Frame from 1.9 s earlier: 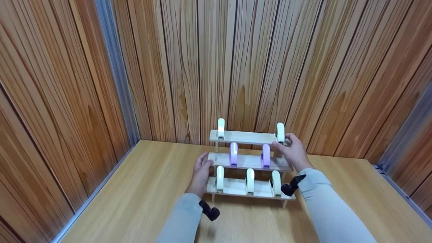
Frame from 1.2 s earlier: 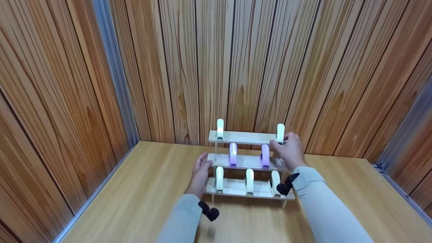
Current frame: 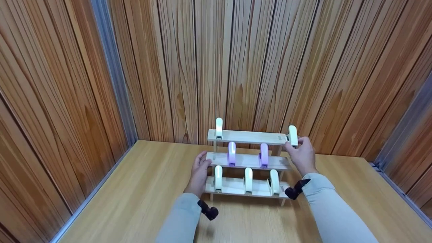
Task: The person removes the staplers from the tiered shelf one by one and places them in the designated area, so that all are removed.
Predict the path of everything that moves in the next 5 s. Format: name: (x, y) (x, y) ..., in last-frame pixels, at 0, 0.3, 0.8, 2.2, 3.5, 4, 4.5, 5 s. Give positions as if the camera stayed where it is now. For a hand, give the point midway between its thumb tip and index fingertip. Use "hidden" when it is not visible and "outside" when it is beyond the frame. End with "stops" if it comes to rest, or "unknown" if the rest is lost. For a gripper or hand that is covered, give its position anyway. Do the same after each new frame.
pale green stapler: (293, 136) (299, 138) (307, 146) (311, 175) (308, 178) stops
right hand: (294, 143) (300, 145) (308, 152) (310, 181) stops

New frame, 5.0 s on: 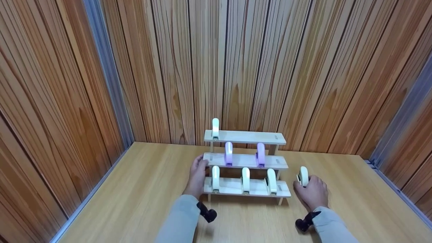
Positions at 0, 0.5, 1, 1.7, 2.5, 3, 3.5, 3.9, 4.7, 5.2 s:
right hand: (305, 181) (305, 163) (301, 147) (273, 134) (230, 136) (219, 135) stops

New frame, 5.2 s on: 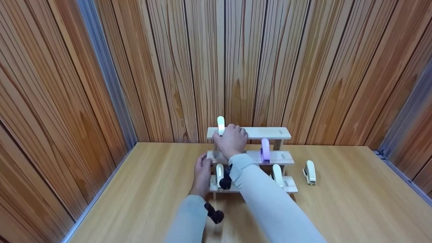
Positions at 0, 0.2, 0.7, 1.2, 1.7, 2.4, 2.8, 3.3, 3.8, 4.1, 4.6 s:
pale green stapler: (221, 126) (225, 126) (229, 126) (230, 126) (229, 126) (238, 127) (252, 127) (287, 134) (322, 149) (335, 158) (337, 173)
right hand: (224, 133) (226, 134) (232, 134) (232, 134) (233, 136) (241, 135) (255, 136) (289, 145) (325, 159) (339, 167) (340, 181)

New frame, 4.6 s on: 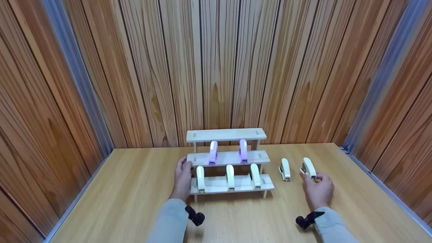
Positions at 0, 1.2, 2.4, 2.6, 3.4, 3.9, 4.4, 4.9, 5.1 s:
purple stapler: (243, 150) (243, 150) (243, 150) (243, 150) (243, 150) (243, 150) (256, 151) (277, 151) (287, 151)
right hand: (311, 176) (307, 177) (279, 156) (268, 152) (248, 153) (248, 154) (260, 156) (280, 155) (291, 156)

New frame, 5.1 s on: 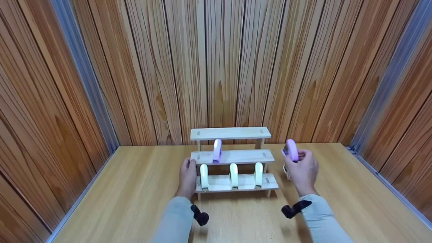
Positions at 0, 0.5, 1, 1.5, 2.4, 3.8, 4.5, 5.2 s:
purple stapler: (292, 150) (312, 154) (324, 161) (327, 168) stops
right hand: (296, 155) (317, 158) (328, 165) (334, 171) (330, 165) (266, 143) (238, 148) (219, 152)

